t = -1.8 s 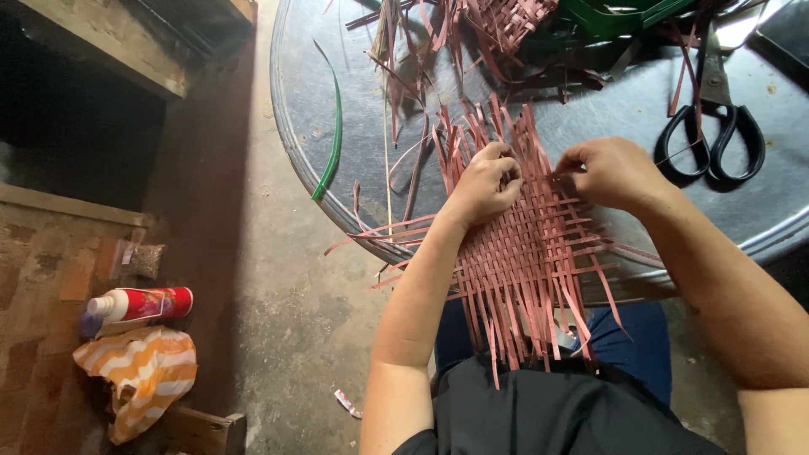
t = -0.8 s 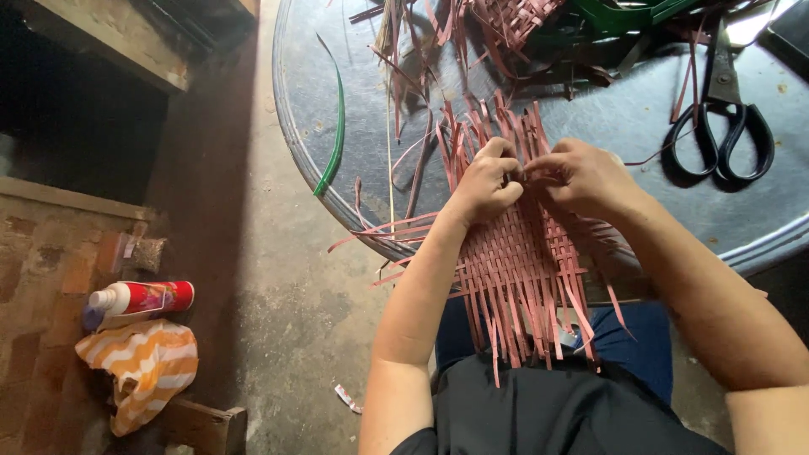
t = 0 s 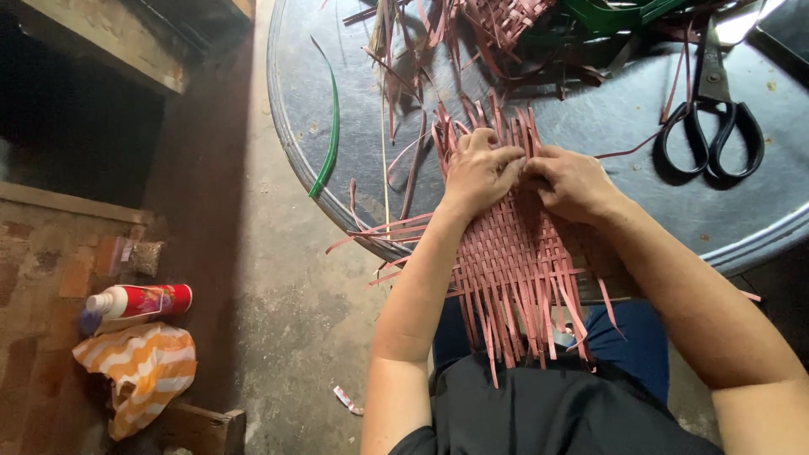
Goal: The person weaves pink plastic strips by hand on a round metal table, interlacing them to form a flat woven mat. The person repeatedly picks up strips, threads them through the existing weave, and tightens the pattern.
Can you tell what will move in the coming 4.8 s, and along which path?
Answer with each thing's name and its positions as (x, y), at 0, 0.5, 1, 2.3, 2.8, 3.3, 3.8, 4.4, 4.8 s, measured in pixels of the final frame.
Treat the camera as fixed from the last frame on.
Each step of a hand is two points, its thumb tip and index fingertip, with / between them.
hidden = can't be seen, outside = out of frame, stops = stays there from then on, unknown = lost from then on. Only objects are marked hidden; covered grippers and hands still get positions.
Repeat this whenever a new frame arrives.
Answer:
left hand: (519, 167)/(519, 155) (503, 165)/(497, 162) (500, 169)/(493, 164) (505, 164)/(500, 154) (508, 135)/(489, 125) (527, 162)/(523, 160) (510, 186)/(508, 178) (503, 201)/(503, 198) (500, 202)/(500, 200)

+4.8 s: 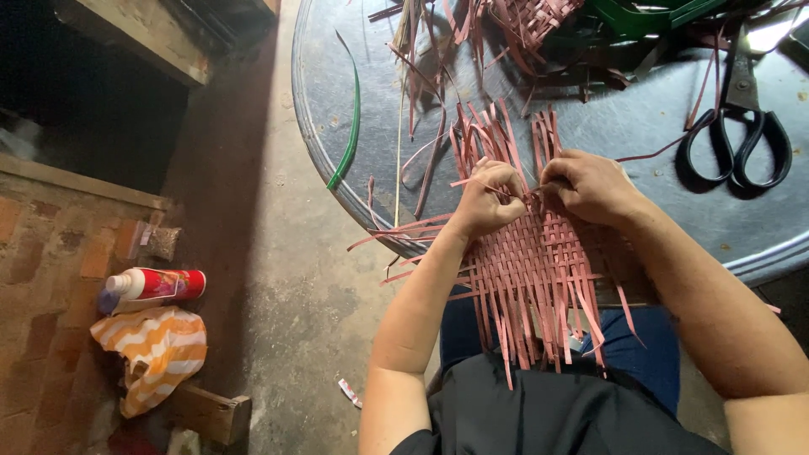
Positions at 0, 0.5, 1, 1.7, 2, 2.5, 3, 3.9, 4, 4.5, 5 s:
left hand: (516, 202)/(516, 200) (516, 194)/(525, 183) (520, 185)/(517, 172) (524, 166)/(520, 163) (522, 168)/(518, 166) (523, 191)/(523, 182) (519, 199)/(519, 191) (527, 197)/(525, 188) (528, 195)/(525, 188) (527, 196)/(522, 195) (528, 197)/(524, 188)
right hand: (545, 187)/(546, 184) (543, 187)/(545, 183) (543, 186)/(545, 183) (543, 186)/(544, 182) (543, 188)/(545, 183) (541, 187)/(545, 183) (541, 187)/(544, 185) (542, 188)/(544, 183) (542, 187)/(544, 183) (602, 160)/(601, 163) (590, 182)/(583, 181)

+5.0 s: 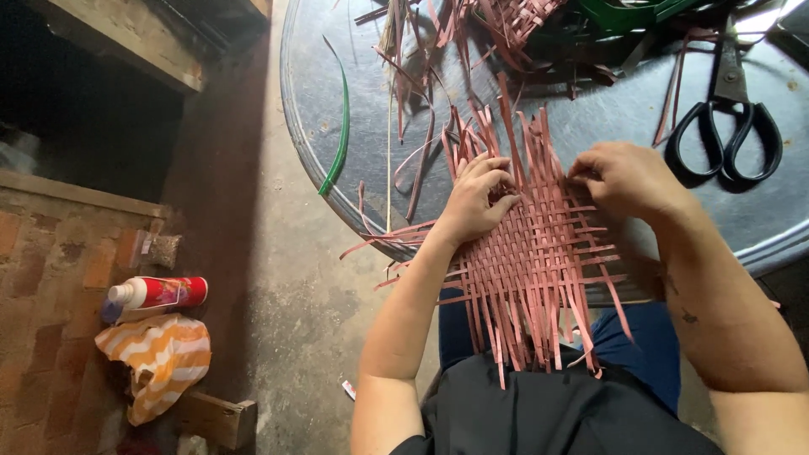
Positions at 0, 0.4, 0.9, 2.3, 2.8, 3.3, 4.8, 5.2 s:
left hand: (518, 198)/(513, 190) (511, 191)/(509, 188) (506, 189)/(500, 190) (509, 155)/(493, 138) (507, 151)/(501, 149) (502, 177)/(497, 166) (490, 160)/(484, 156) (495, 171)/(486, 171)
right hand: (579, 181)/(573, 180) (549, 177)/(541, 171) (527, 196)/(514, 186) (529, 194)/(524, 187) (531, 196)/(523, 185) (528, 196)/(523, 189) (520, 192)/(523, 187) (518, 191)/(522, 189)

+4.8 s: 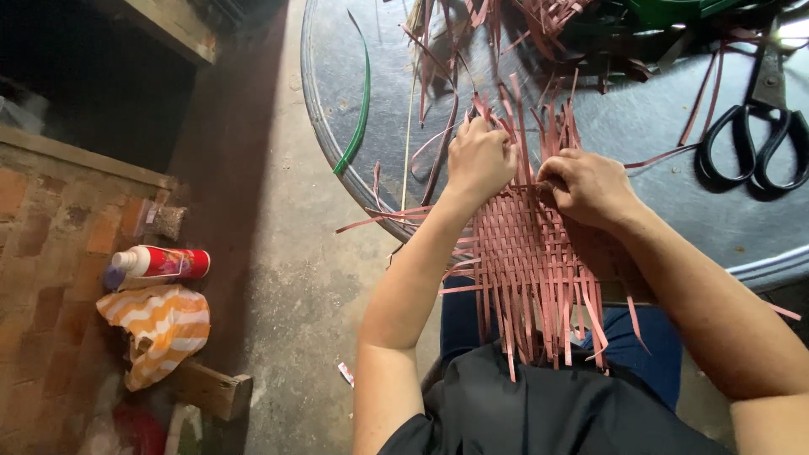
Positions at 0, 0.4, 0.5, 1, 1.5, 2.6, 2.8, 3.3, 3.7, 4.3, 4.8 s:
long pink plastic strip: hidden hidden hidden hidden hidden (681, 265) (681, 265) (670, 261) (684, 218) (705, 152) (705, 152)
left hand: (513, 150)/(507, 145) (520, 160)/(510, 160) (518, 169)/(511, 162) (518, 184)/(520, 179) (512, 190)/(510, 185) (514, 189)/(516, 176) (512, 188)/(513, 175) (511, 188)/(514, 175) (514, 184)/(514, 167) (513, 192)/(514, 157) (514, 197)/(517, 160)
right hand: (542, 184)/(545, 179) (540, 183)/(544, 181) (540, 184)/(544, 180) (540, 185)/(543, 179) (540, 184)/(544, 179) (591, 184)/(581, 175) (642, 190)/(645, 188) (665, 268)/(666, 263) unknown

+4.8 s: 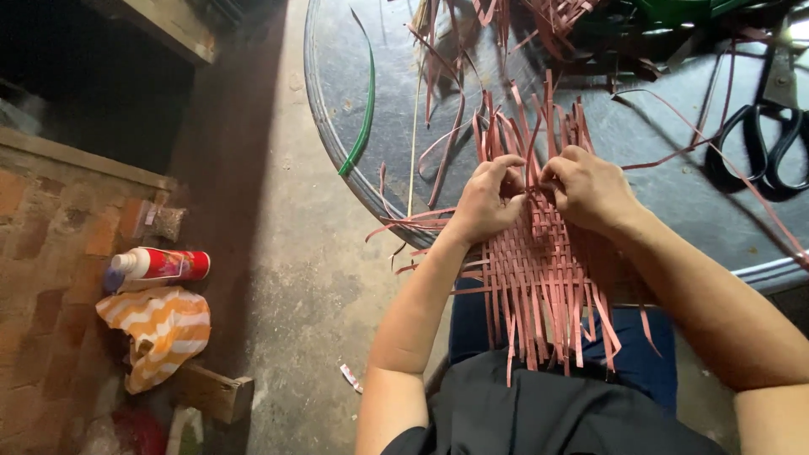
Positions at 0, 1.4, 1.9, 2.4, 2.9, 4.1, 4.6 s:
pink plastic strip: (629, 167) (615, 165) stops
left hand: (519, 200)/(522, 163) (507, 187)/(508, 175) (502, 146)/(498, 149) (521, 124)/(496, 118) (504, 121)/(504, 108) (521, 120)/(493, 101) (532, 134)/(515, 131)
right hand: (548, 187)/(548, 184) (534, 190)/(525, 180) (534, 185)/(525, 181) (536, 184)/(529, 180) (537, 184)/(528, 182) (533, 185)/(537, 183) (542, 189)/(535, 181)

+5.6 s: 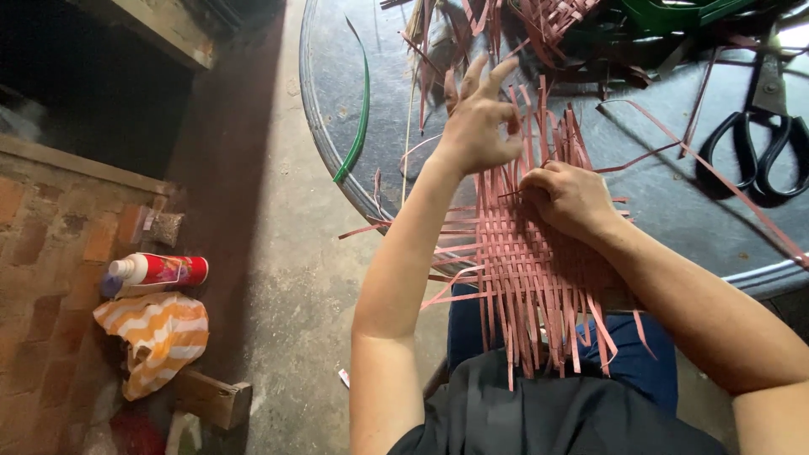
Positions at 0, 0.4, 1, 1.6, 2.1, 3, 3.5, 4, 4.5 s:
left hand: (517, 142)/(512, 144) (530, 156)/(531, 142) (499, 195)/(503, 190) (491, 189)/(499, 181) (488, 196)/(500, 182) (493, 196)/(493, 180) (488, 174)/(492, 162) (490, 178)/(492, 138) (499, 149)/(490, 141)

